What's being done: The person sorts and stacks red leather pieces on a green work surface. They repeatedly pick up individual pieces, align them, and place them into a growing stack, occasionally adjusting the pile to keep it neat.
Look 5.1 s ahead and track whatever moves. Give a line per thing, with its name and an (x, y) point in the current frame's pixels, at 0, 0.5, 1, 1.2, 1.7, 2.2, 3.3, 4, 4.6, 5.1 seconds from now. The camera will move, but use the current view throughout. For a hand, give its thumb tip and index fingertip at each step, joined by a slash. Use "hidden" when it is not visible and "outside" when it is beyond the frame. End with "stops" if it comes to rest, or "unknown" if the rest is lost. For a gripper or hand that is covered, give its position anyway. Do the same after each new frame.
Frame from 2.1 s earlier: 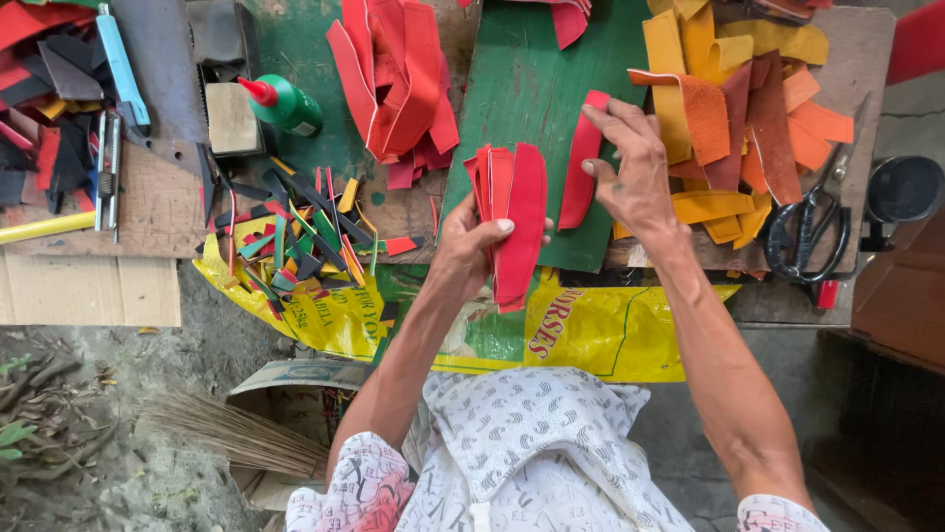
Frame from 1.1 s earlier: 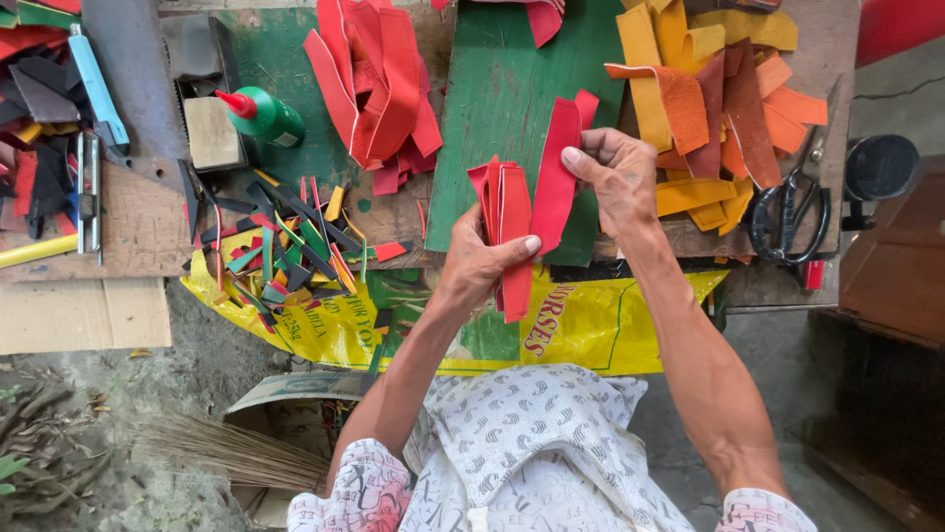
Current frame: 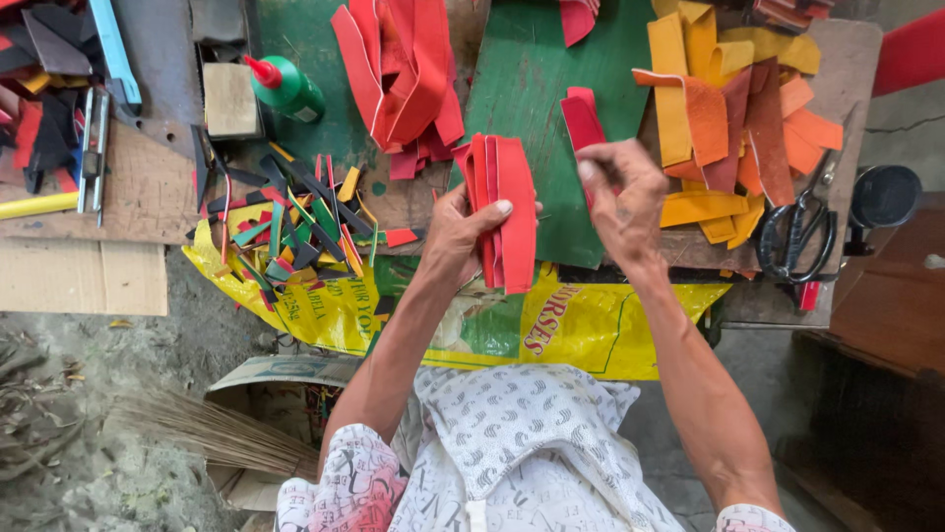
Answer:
bundle of red leather strips: (499, 207) (486, 200) (491, 194) (478, 193) (444, 209) (472, 199) (478, 179) (458, 207) (450, 211) (458, 219)
bright red leather strip: (515, 213) (545, 188) (577, 158) stops
dark pink leather strip: hidden (499, 209) (506, 201) (508, 188) (438, 70) (438, 70) (438, 70) hidden hidden hidden
red suede leather strip: hidden hidden hidden hidden (416, 229) (461, 223) (495, 200) (434, 75) stops
orange-red leather strip: hidden hidden hidden hidden hidden hidden hidden (471, 201) (548, 128) (555, 145)
left hand: (507, 206)/(511, 183) (505, 197)/(503, 173) (496, 198)/(503, 172) (498, 188)/(494, 170) (446, 210)/(456, 177) (489, 194)/(486, 182) (499, 189)/(500, 165) (473, 214)/(471, 193) (396, 172)/(466, 166) (451, 202)/(475, 191)
right hand: (589, 163)/(584, 154) (562, 180)/(561, 171) (572, 176)/(580, 160) (515, 213)/(520, 184) (494, 84)/(493, 56) (497, 233)/(507, 202) (523, 201)/(533, 197) (486, 177)/(491, 155) (554, 162)/(563, 128) (520, 126)/(524, 101)

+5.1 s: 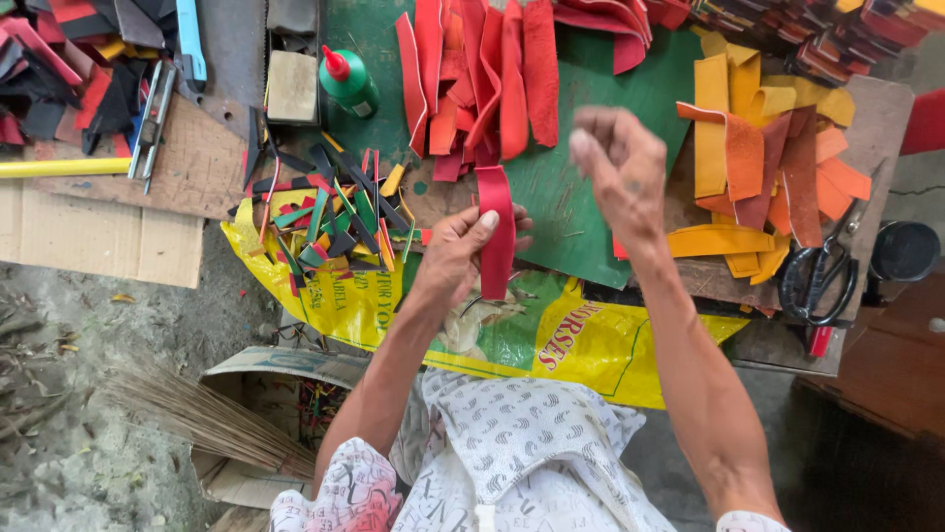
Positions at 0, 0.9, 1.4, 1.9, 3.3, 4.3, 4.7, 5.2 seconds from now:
bundle of red leather strips: (496, 229) (508, 60) (504, 55) (508, 45) hidden hidden hidden hidden
thick stack of red leather strips: (605, 21) (605, 21) outside outside (538, 244) (500, 234) (510, 230) (527, 227)
orange-red leather strip: (597, 170) (605, 199) (605, 199) (605, 199) (605, 199) hidden hidden hidden
maroon leather strip: hidden hidden hidden hidden (561, 233) (599, 187) (611, 192) (621, 183)
bright red leather strip: hidden hidden hidden hidden hidden (511, 224) (528, 220) (562, 223)
left hand: (493, 212)/(515, 205) (507, 145)/(511, 100) (509, 150)/(511, 109) (515, 141)/(523, 102) (546, 265)/(536, 224) (509, 256)/(506, 216) (524, 254)/(523, 215) (554, 255)/(537, 210)
right hand: (568, 148)/(572, 127) (601, 156)/(631, 105) (587, 57)/outside (582, 12)/outside (552, 304)/(576, 261) (621, 235)/(602, 200) (611, 231)/(604, 202) (562, 243)/(582, 238)

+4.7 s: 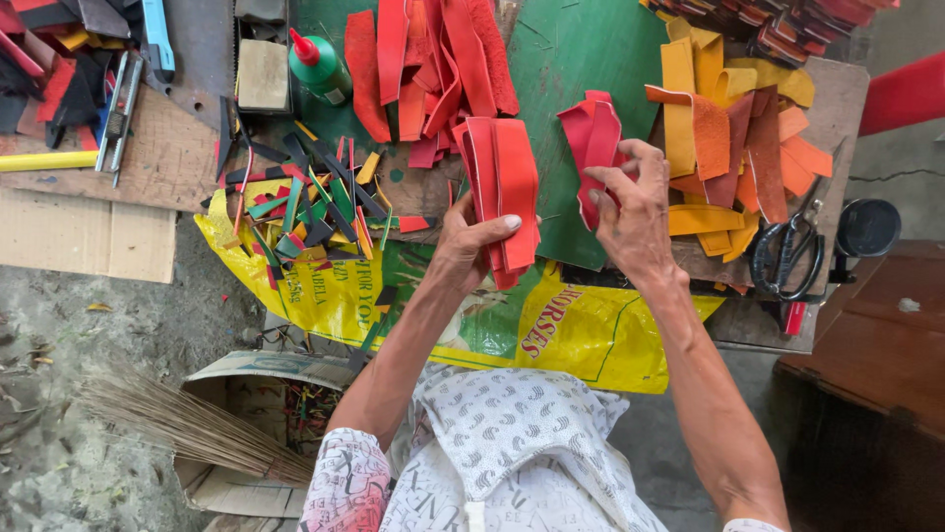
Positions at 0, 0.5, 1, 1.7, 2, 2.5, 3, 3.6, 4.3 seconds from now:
thick stack of red leather strips: (499, 192) (516, 190) (503, 190) (481, 185) (494, 184) (472, 181) (499, 186) (491, 198) (467, 197)
bright red leather strip: (517, 189) (551, 190) (591, 163) (592, 156) (592, 156) hidden hidden hidden hidden
tapered red leather strip: hidden hidden (519, 179) (528, 210) (537, 207) (582, 155) (548, 131) (548, 131) hidden
long red leather strip: hidden hidden hidden hidden hidden (473, 185) (503, 189) (586, 135) (579, 172)
left hand: (513, 223)/(511, 186) (543, 224)/(525, 181) (515, 213)/(518, 185) (515, 197)/(509, 174) (528, 216)/(512, 170) (476, 193)/(501, 165) (520, 209)/(533, 181) (527, 221)/(513, 188) (464, 191)/(500, 182)
right hand: (599, 200)/(591, 170) (551, 211)/(571, 205) (594, 187)/(611, 161) (545, 251)/(545, 218) (553, 253)/(547, 216) (592, 197)/(584, 154) (545, 168)/(546, 137) (579, 129)/(607, 113) (582, 179)/(585, 137)

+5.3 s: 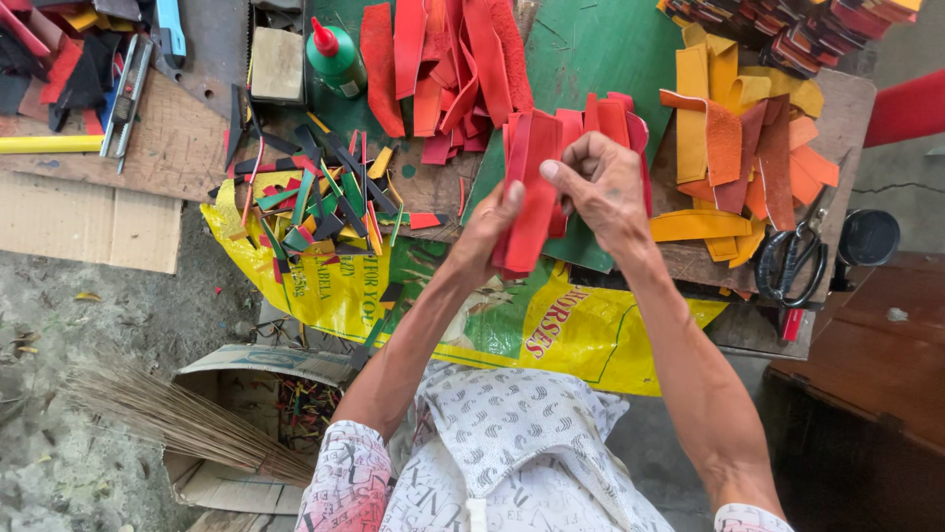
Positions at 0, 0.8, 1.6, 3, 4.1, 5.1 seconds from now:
thick stack of red leather strips: (520, 189) (496, 187) (487, 182) (519, 199) (508, 187) (502, 178)
long red leather strip: (533, 192) (577, 175) (565, 127) (562, 144) stops
bunch of maroon and red leather strips: hidden hidden hidden (614, 153) (587, 172) (600, 154)
left hand: (519, 193)/(540, 180) (506, 197)/(513, 181) (502, 197)/(500, 175) (522, 216)/(534, 187) (515, 209)/(521, 182) (493, 189)/(518, 174)
right hand: (542, 168)/(559, 169) (589, 158)/(612, 140) (550, 196)/(538, 166) (612, 138)/(630, 110) (591, 178)/(608, 153) (596, 179)/(607, 135)

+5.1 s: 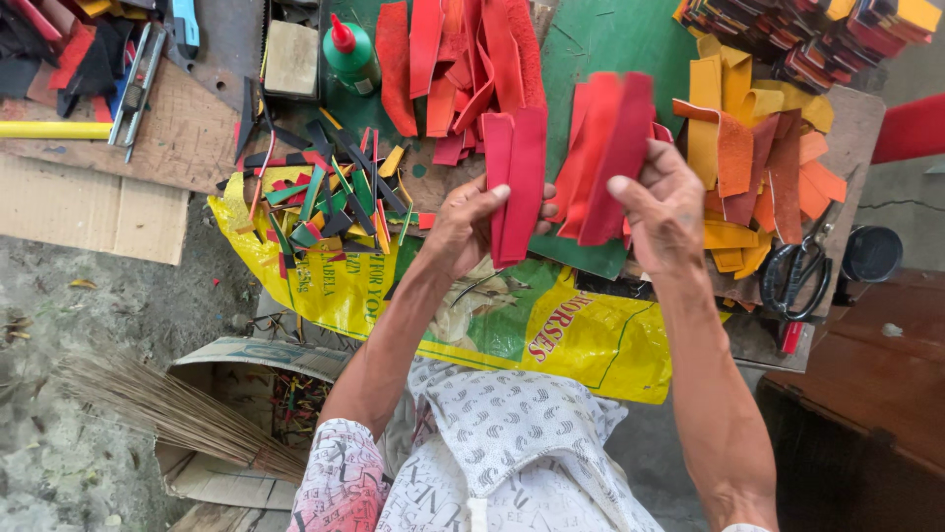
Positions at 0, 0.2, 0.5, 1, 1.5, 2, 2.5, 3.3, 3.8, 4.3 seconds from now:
bunch of maroon and red leather strips: (613, 160) (630, 171) (576, 199) (628, 181) (613, 187) (594, 204) (587, 204) (595, 214) (663, 198) (593, 210)
left hand: (505, 190)/(529, 177) (516, 198)/(524, 173) (539, 200)/(546, 176) (523, 192)/(539, 180) (518, 180)/(542, 177) (530, 196)/(540, 181) (519, 183)/(541, 178) (508, 178)/(551, 181) (452, 145)/(552, 161) (547, 210)/(557, 182)
right hand: (609, 185)/(621, 142) (626, 193)/(626, 155) (586, 215)/(583, 184) (623, 200)/(631, 165) (612, 205)/(615, 177) (602, 219)/(607, 189) (594, 223)/(596, 200) (602, 235)/(606, 204) (670, 230)/(675, 193) (603, 227)/(610, 201)

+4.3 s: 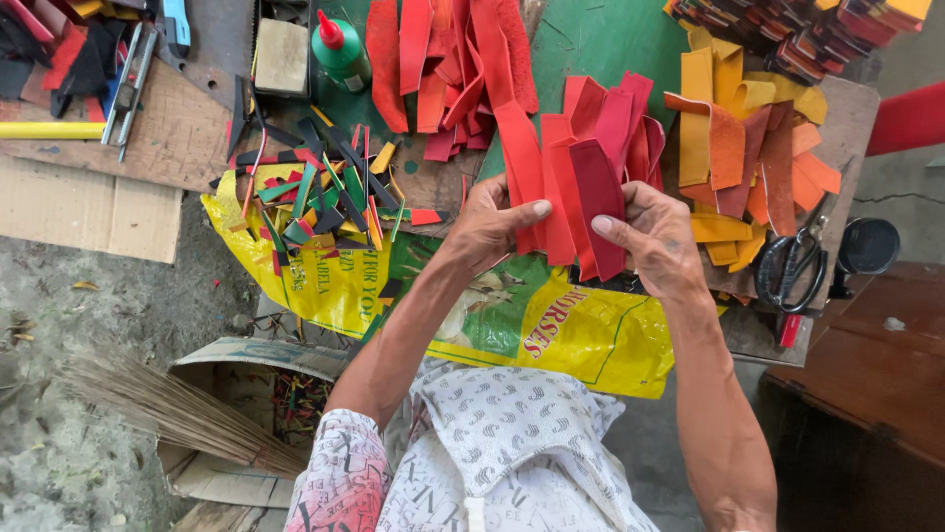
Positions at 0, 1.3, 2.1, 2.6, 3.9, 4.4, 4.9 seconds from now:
thick stack of red leather strips: (523, 177) (540, 157) (525, 159) (524, 162) (514, 194) (456, 70) (447, 76)
bunch of maroon and red leather strips: (588, 204) (653, 160) (667, 155) (651, 177) (580, 197) (460, 74) (441, 75)
left hand: (542, 205)/(552, 177) (564, 169)/(552, 140) (543, 177)/(540, 151) (555, 183)/(554, 160) (521, 198)/(535, 186) (463, 75)/(425, 28) (558, 153)/(543, 111)
right hand: (597, 221)/(604, 195) (684, 165)/(679, 153) (665, 174)/(685, 139) (646, 193)/(649, 155) (590, 212)/(593, 180) (631, 195)/(634, 181) (626, 173)/(653, 155)

